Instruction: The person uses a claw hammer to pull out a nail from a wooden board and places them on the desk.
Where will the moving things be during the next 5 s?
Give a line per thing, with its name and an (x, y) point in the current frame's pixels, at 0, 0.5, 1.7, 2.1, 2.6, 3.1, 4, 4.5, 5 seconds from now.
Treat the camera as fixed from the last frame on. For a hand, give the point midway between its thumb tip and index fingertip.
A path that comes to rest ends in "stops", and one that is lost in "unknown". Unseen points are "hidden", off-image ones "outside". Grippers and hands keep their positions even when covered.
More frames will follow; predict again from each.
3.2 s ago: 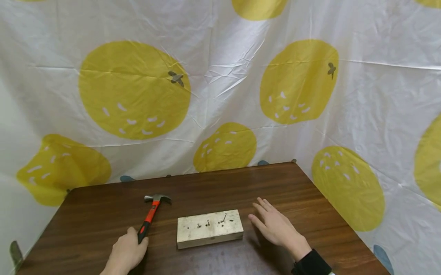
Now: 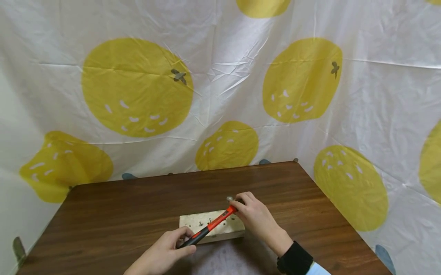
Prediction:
claw hammer with red and black handle: (211, 226) (210, 226) (214, 217) (216, 211) (219, 200) (208, 202) (194, 204) (182, 204) (181, 205)
left hand: (196, 236) (195, 234) (186, 221) (190, 217) (193, 214) (208, 214) (200, 217) (187, 215) (183, 216)
right hand: (226, 203) (227, 203) (227, 207) (221, 211) (216, 215) (208, 219) (208, 219) (221, 213) (226, 217)

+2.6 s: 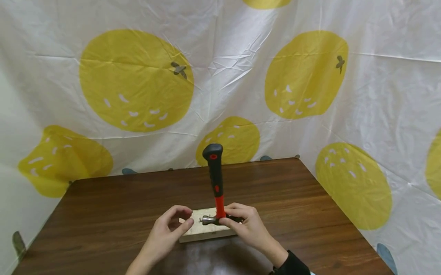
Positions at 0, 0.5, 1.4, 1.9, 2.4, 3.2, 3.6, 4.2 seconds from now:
claw hammer with red and black handle: (219, 197) (208, 198) (194, 200) (181, 200) (180, 202) (193, 197) (193, 199) (200, 197)
left hand: (193, 211) (208, 211) (199, 214) (186, 212) (182, 212) (190, 209) stops
right hand: (215, 212) (207, 216) (208, 216) (221, 210) (226, 214) stops

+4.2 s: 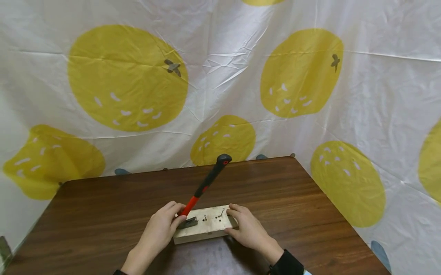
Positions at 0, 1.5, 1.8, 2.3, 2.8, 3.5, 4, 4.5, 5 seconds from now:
claw hammer with red and black handle: (196, 197) (183, 198) (180, 199) (175, 199) (167, 200) (161, 201) (157, 203) (161, 201) (174, 201)
small metal nail: (196, 221) (196, 219) (195, 219) (195, 218) (194, 219) (194, 218) (192, 216) (199, 216) (211, 220)
left hand: (187, 208) (184, 208) (184, 209) (182, 207) (179, 208) (176, 208) (173, 207) (179, 207) (190, 209)
right hand: (222, 214) (222, 215) (223, 218) (223, 218) (224, 218) (222, 215) (223, 213) (216, 205) (207, 209)

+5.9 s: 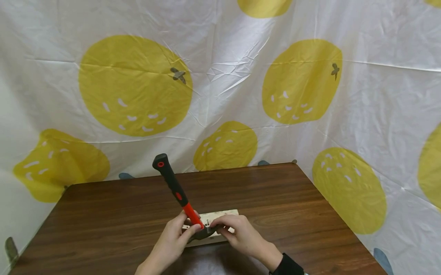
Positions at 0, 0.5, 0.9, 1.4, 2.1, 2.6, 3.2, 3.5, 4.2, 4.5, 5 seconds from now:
small metal nail: (216, 226) (217, 224) (219, 222) (240, 215) hidden hidden hidden hidden hidden hidden (279, 221)
left hand: (200, 216) (199, 217) (198, 217) (194, 217) (192, 215) (191, 216) (191, 215) (191, 215) (192, 213) (189, 214) (188, 214)
right hand: (211, 222) (212, 220) (214, 215) (233, 208) (254, 208) (264, 209) (270, 211) (270, 211) (254, 207) (240, 208) (231, 215)

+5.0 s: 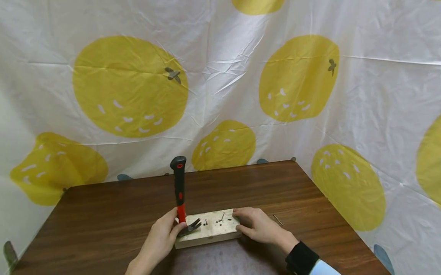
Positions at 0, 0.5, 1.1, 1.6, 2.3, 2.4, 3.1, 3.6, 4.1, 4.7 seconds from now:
claw hammer with red and black handle: (181, 206) (183, 206) (191, 203) (198, 202) (201, 201) (200, 200) (196, 201) (192, 202) (189, 202) (183, 202)
left hand: (186, 214) (187, 214) (192, 211) (196, 210) (199, 209) (199, 209) (197, 209) (196, 209) (196, 209) (192, 208)

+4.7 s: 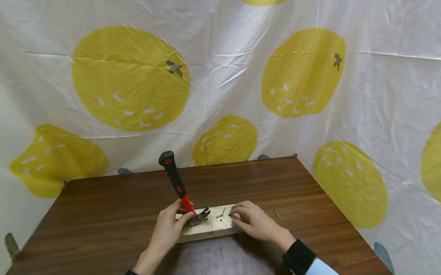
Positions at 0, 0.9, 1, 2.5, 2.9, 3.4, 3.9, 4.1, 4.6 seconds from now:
small metal nail: (206, 216) (209, 219) (212, 219) (219, 218) (225, 214) (240, 205) hidden hidden hidden
right hand: (227, 212) (214, 203) (211, 206) (212, 210) (219, 205) (235, 200) (249, 198) (254, 199) (267, 204)

